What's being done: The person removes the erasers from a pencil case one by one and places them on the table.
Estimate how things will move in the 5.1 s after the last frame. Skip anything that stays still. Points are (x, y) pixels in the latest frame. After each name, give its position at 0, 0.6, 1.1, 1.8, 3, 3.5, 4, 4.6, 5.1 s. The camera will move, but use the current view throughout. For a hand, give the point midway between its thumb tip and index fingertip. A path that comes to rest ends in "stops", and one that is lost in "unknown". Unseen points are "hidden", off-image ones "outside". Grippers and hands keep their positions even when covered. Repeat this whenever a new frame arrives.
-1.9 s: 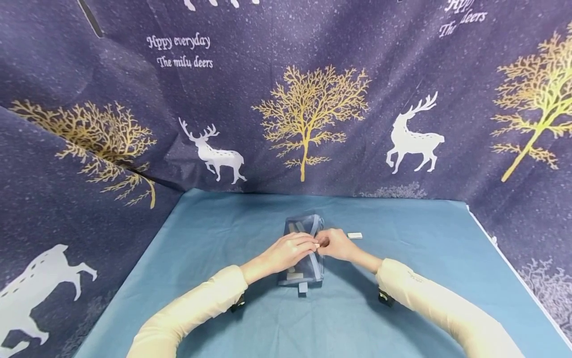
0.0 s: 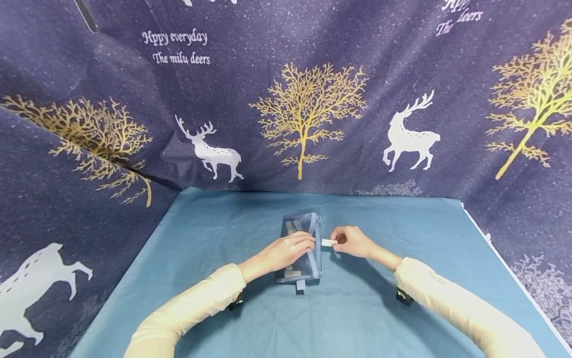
white eraser: (328, 243) (336, 244) (339, 245) (343, 248) (349, 249) stops
right hand: (332, 246) (338, 247) (342, 248) (346, 251) (353, 251) (348, 245) (335, 241) (322, 244) (313, 245)

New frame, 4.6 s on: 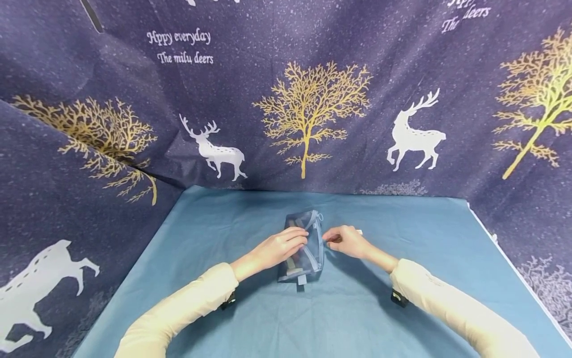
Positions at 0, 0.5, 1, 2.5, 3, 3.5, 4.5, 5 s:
right hand: (325, 243) (316, 245) (308, 247) (306, 246) (311, 246) (308, 246) (312, 248) (314, 248)

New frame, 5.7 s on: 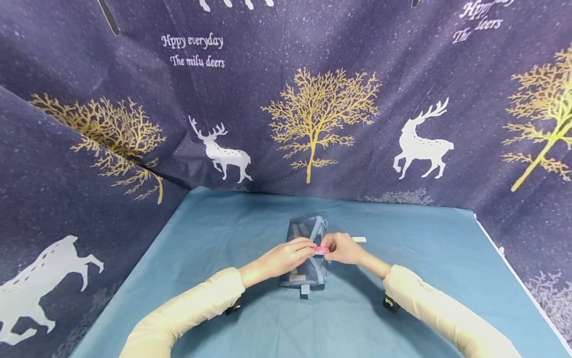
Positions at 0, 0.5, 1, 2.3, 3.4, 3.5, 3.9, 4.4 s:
pink eraser: (322, 250) (324, 249) (329, 249) (338, 244) (343, 240) (343, 240) (344, 237) (345, 233)
right hand: (323, 254) (326, 253) (330, 254) (339, 250) (346, 244) (347, 244) (347, 241) (348, 236)

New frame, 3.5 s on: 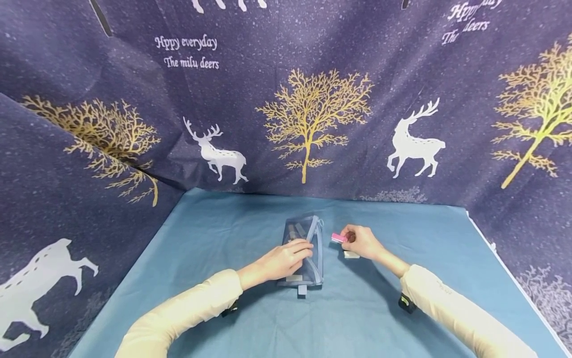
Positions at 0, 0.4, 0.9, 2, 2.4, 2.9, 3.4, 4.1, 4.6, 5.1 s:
left hand: (306, 258) (306, 259) (305, 259) (303, 260) (304, 260) (306, 257) (308, 253) (310, 249) (308, 245) (305, 245)
right hand: (342, 243) (343, 239) (343, 235) (342, 231) (344, 229) (345, 229) (346, 230) (346, 229) (343, 223) (337, 227)

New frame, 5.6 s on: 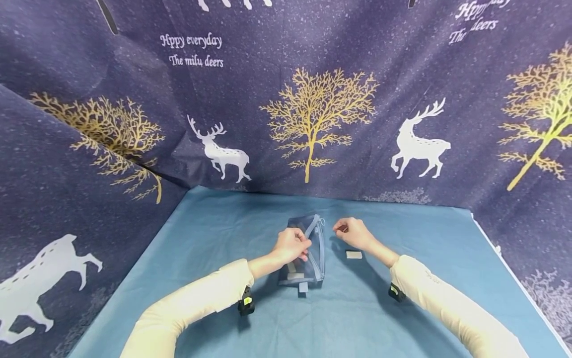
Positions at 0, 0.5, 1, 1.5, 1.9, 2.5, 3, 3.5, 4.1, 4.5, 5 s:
right hand: (335, 232) (330, 238) (326, 241) (322, 243) (319, 245) (313, 250) (311, 251) (312, 256) (310, 263) (308, 267) (307, 269)

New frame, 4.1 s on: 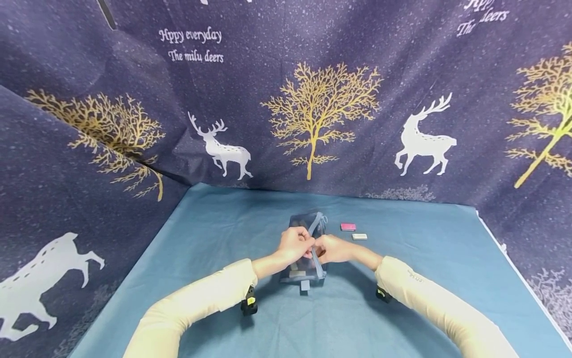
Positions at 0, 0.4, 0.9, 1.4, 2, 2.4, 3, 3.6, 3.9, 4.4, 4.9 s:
right hand: (312, 261) (310, 266) (309, 268) (307, 264) (304, 263) (304, 263) (305, 261) (308, 259) (313, 257) (317, 254) (322, 253)

